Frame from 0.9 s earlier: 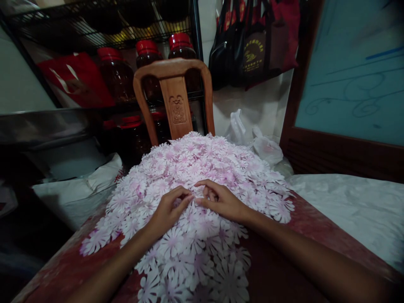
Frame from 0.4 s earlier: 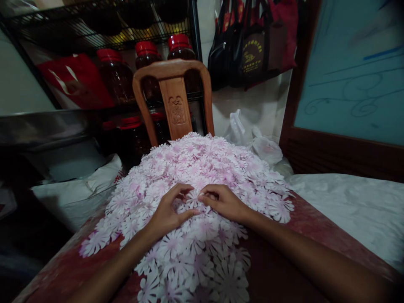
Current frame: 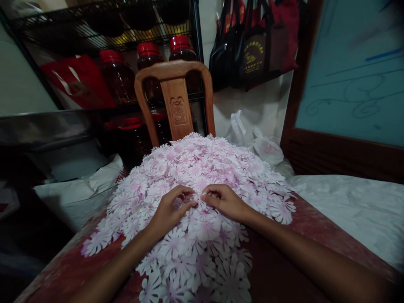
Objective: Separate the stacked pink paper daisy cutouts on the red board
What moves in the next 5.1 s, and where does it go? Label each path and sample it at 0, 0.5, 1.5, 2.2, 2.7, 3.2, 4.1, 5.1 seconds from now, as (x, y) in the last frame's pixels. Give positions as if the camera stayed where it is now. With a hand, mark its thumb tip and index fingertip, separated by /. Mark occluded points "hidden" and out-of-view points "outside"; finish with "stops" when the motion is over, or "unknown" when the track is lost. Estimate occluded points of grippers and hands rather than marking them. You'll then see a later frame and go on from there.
left hand: (196, 203)/(194, 195) (193, 198)/(192, 198) (197, 204)/(195, 204) (195, 200)/(195, 198) (194, 199)/(194, 198) (197, 203)/(196, 193) (197, 202)/(198, 191) (196, 201)/(196, 201)
right hand: (202, 198)/(203, 202) (199, 206)/(195, 197) (200, 205)/(198, 206) (199, 209)/(195, 197) (198, 205)/(195, 200) (202, 197)/(202, 206) (201, 196)/(205, 207) (198, 204)/(202, 207)

